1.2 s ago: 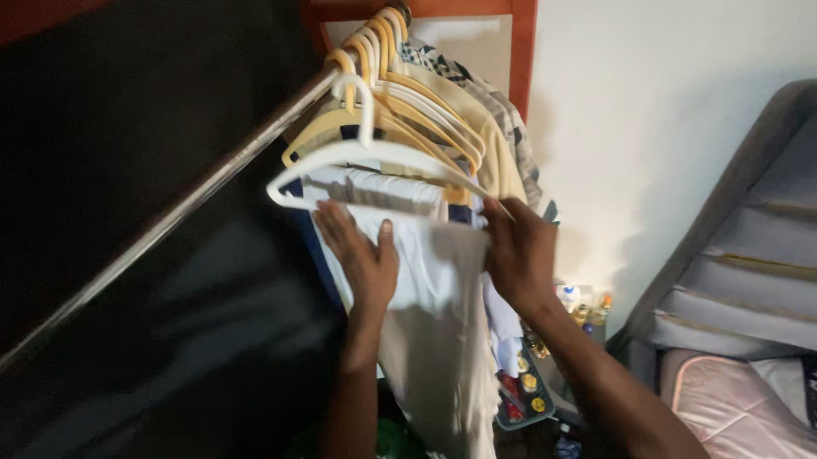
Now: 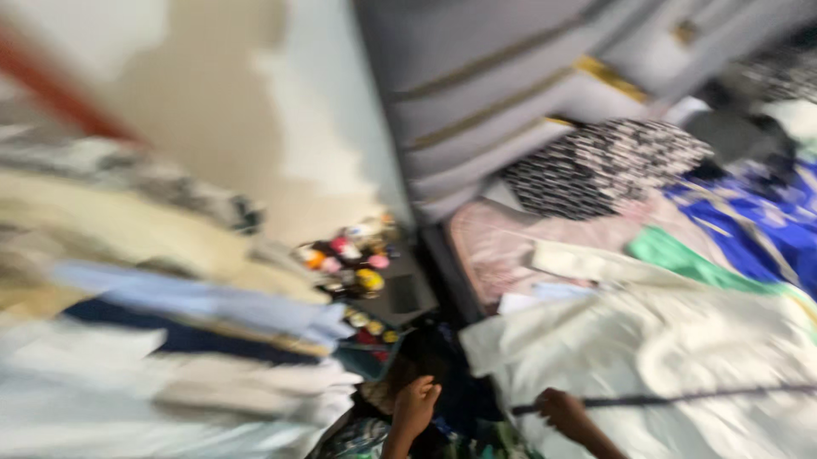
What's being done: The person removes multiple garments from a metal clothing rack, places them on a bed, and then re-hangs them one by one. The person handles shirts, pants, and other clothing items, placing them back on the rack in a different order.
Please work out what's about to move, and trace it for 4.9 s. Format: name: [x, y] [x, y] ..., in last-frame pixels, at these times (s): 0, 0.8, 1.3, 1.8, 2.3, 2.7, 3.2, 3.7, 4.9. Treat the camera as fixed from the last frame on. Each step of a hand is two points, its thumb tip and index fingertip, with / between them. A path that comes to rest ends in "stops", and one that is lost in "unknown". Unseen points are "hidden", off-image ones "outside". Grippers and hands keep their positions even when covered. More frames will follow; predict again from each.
cream shirt with dark stripe on yellow hanger: [664, 370] [590, 312] [606, 300] [600, 329] [525, 333] [407, 335] [350, 313] [330, 338] outside
left hand: [440, 385]/[432, 377] [557, 338]/[547, 320] [540, 348]/[527, 333] [557, 288]/[530, 235] [392, 245]/[382, 243] [245, 253]/[241, 269] [106, 272]/[120, 298] [135, 277]/[132, 305] outside
right hand: [530, 388]/[523, 392] [716, 328]/[762, 337] [757, 329]/[759, 344] [716, 378]/[717, 381] [657, 276]/[670, 259] [532, 260]/[529, 240] [465, 255]/[488, 267] [455, 193]/[470, 142] [323, 356]/[329, 367]

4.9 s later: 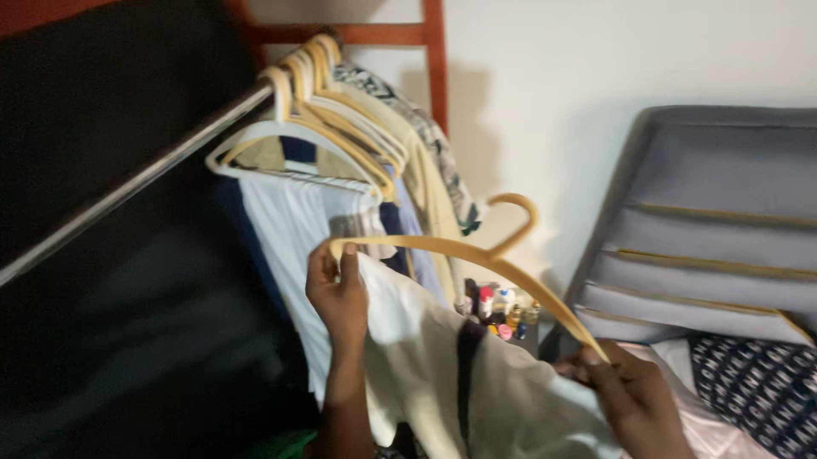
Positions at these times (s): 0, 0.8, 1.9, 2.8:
cream shirt with dark stripe on yellow hanger: [460, 370] [322, 211] hidden hidden
left hand: [350, 247]/[338, 240] [331, 230]/[310, 218] outside outside
right hand: [588, 356]/[571, 362] [308, 106]/[318, 106] outside outside

